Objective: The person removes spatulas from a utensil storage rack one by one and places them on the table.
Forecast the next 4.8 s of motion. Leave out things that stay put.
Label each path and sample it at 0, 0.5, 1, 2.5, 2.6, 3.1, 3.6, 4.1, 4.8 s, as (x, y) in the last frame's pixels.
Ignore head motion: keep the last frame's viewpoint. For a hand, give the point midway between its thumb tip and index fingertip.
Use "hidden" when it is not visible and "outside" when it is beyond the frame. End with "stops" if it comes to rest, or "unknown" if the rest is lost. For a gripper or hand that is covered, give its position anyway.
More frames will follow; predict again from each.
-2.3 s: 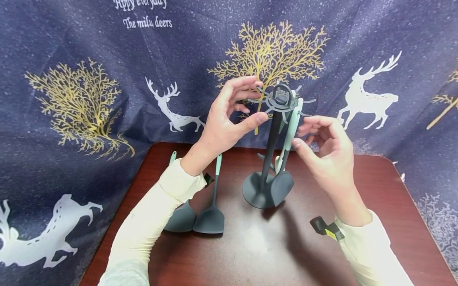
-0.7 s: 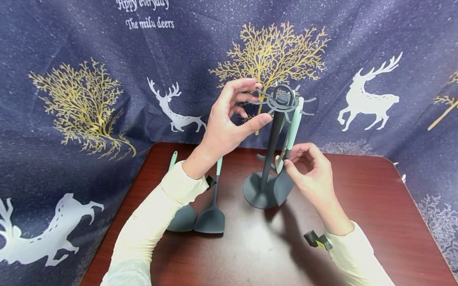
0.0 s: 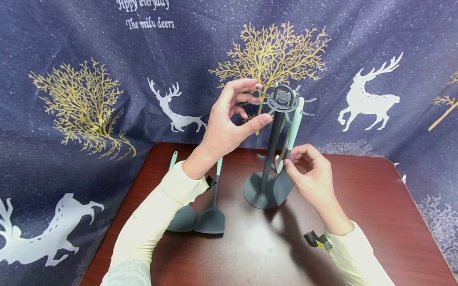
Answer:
dark gray spatula with mint handle: (287, 161) (287, 162) (287, 161) (294, 162) (295, 162) (298, 164) (303, 166) (307, 168) (314, 174)
right hand: (288, 160) (288, 160) (288, 159) (294, 160) (295, 161) (299, 163) (303, 165) (309, 168) (315, 173)

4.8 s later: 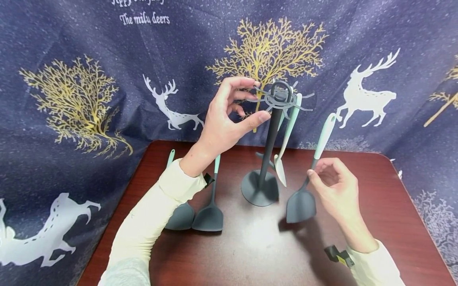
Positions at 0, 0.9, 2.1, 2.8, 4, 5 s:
dark gray spatula with mint handle: (311, 172) (313, 183) (307, 196) (303, 202) (302, 204) (302, 205)
right hand: (313, 170) (315, 174) (308, 184) (303, 189) (301, 194) (302, 194)

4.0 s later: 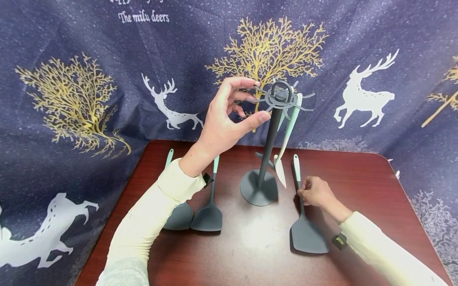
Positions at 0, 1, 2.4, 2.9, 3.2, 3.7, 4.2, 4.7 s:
right hand: (300, 194) (301, 194) (299, 195) (300, 191) (302, 186) (302, 177) (297, 171) (294, 166)

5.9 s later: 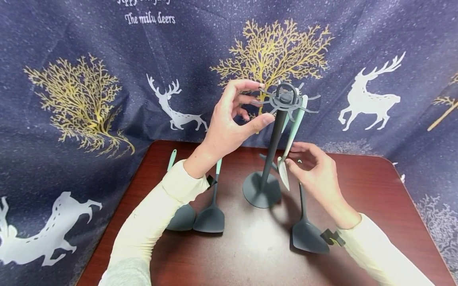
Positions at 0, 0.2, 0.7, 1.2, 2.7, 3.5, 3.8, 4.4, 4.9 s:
white spatula with mint handle: (288, 148) (288, 148) (288, 148) (288, 147) (292, 147) (295, 147) (296, 147) (298, 147) (302, 147)
right hand: (289, 154) (288, 152) (288, 148) (287, 148) (291, 148) (294, 148) (295, 148) (298, 148) (300, 148)

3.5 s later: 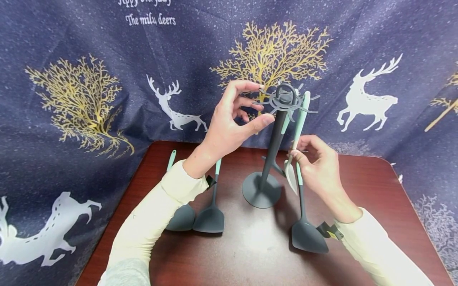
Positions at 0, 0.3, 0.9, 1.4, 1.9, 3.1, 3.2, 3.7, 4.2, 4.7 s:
white spatula with mint handle: (294, 147) (295, 147) (298, 147) (301, 147) (304, 148) (320, 152) (321, 152) (325, 158) (332, 162) (341, 168)
right hand: (293, 149) (294, 148) (297, 148) (299, 148) (302, 148) (319, 151) (320, 152) (325, 155) (333, 159) (341, 164)

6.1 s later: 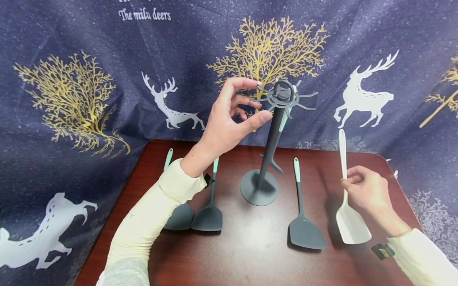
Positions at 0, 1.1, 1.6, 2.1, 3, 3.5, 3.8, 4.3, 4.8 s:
white spatula with mint handle: (345, 187) (339, 198) (337, 202) (336, 204) (336, 206) stops
right hand: (345, 178) (338, 190) (336, 193) (336, 197) stops

